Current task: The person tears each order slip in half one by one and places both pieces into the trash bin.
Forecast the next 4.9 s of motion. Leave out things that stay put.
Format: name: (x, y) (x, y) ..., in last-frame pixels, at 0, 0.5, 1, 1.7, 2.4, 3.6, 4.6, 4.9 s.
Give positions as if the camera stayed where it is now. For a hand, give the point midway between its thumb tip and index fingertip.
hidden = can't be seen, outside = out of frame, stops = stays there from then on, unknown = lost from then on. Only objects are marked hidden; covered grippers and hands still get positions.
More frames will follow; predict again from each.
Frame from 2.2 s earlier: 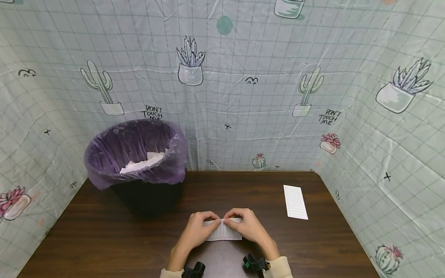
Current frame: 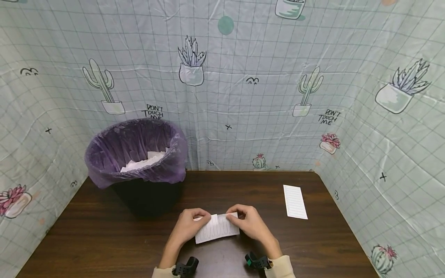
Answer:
white lined order slip: (218, 228) (219, 225) (219, 225) (222, 223) (226, 222) (231, 218) (239, 210) (239, 205)
left hand: (213, 215) (209, 216) (208, 217) (207, 217) (205, 217) (202, 215) (201, 211) (199, 207)
right hand: (228, 214) (235, 212) (235, 214) (236, 213) (236, 213) (240, 211) (247, 203) (246, 197)

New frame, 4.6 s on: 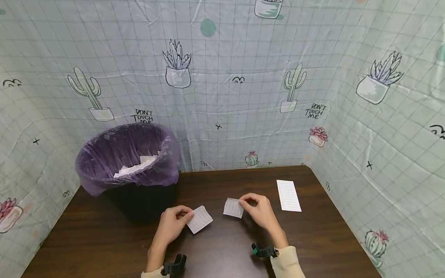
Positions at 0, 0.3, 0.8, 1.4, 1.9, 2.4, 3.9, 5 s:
white lined order slip: (234, 208) (232, 202) (226, 197) (221, 182) (210, 172) (186, 161) (151, 141) (145, 144)
white lined half slip: (200, 219) (197, 214) (191, 210) (180, 205) (166, 188) (149, 180) (110, 154) (110, 157)
left hand: (196, 211) (194, 207) (189, 199) (178, 194) (164, 179) (149, 173) (105, 149) (107, 147)
right hand: (241, 200) (239, 194) (234, 187) (227, 171) (214, 162) (191, 152) (157, 130) (152, 131)

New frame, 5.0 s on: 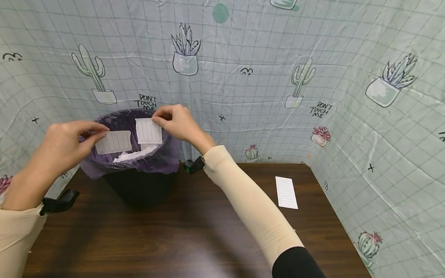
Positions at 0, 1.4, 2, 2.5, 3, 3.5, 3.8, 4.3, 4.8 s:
white lined order slip: (286, 192) (286, 192) (286, 192) (286, 192) (285, 191) (284, 192) (285, 195) (275, 192) (248, 201)
left hand: (110, 133) (121, 137) (177, 168) (193, 189) (200, 194) (206, 195) (208, 197) (212, 198) (218, 201)
right hand: (156, 119) (164, 120) (220, 148) (269, 173) (293, 187) (288, 193) (287, 195) (282, 191) (256, 192)

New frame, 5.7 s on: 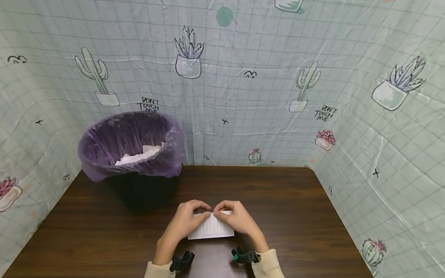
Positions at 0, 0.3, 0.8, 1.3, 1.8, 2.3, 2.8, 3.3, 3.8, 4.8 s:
white lined order slip: (211, 225) (214, 224) (213, 225) (213, 224) (214, 223) (213, 226) (212, 227) (210, 221) (216, 215) (215, 215)
left hand: (213, 210) (215, 211) (214, 211) (213, 210) (213, 211) (215, 213) (215, 213) (212, 209) (204, 207) (203, 206)
right hand: (216, 211) (218, 211) (216, 211) (217, 210) (217, 210) (216, 212) (216, 212) (221, 206) (229, 199) (231, 201)

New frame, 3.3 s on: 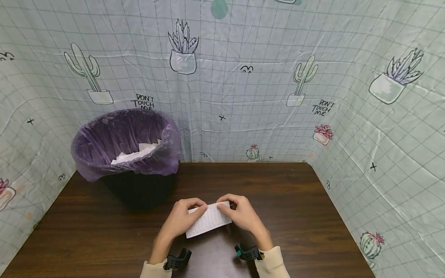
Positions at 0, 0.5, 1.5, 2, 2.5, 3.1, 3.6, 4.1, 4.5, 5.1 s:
white lined order slip: (209, 219) (215, 213) (213, 213) (213, 212) (213, 213) (213, 211) (213, 210) (213, 208) stops
left hand: (210, 206) (202, 204) (201, 204) (201, 203) (201, 204) (200, 204) stops
right hand: (219, 204) (227, 196) (229, 198) stops

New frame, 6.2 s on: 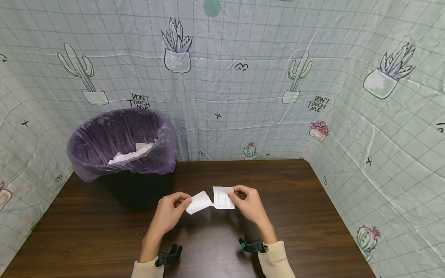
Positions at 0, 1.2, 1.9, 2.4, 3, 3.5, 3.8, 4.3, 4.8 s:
white lined order slip: (217, 200) (226, 194) (231, 192) (226, 194) (215, 190) (202, 178) (194, 172) (179, 159) (160, 144)
white lined half slip: hidden (199, 201) (196, 206) (194, 203) (178, 194) (165, 184) (154, 178) (138, 160) (120, 150)
left hand: (194, 199) (194, 199) (191, 198) (189, 194) (175, 184) (164, 173) (153, 167) (135, 154) (117, 141)
right hand: (230, 193) (234, 190) (238, 188) (233, 186) (223, 181) (211, 171) (204, 165) (190, 151) (173, 135)

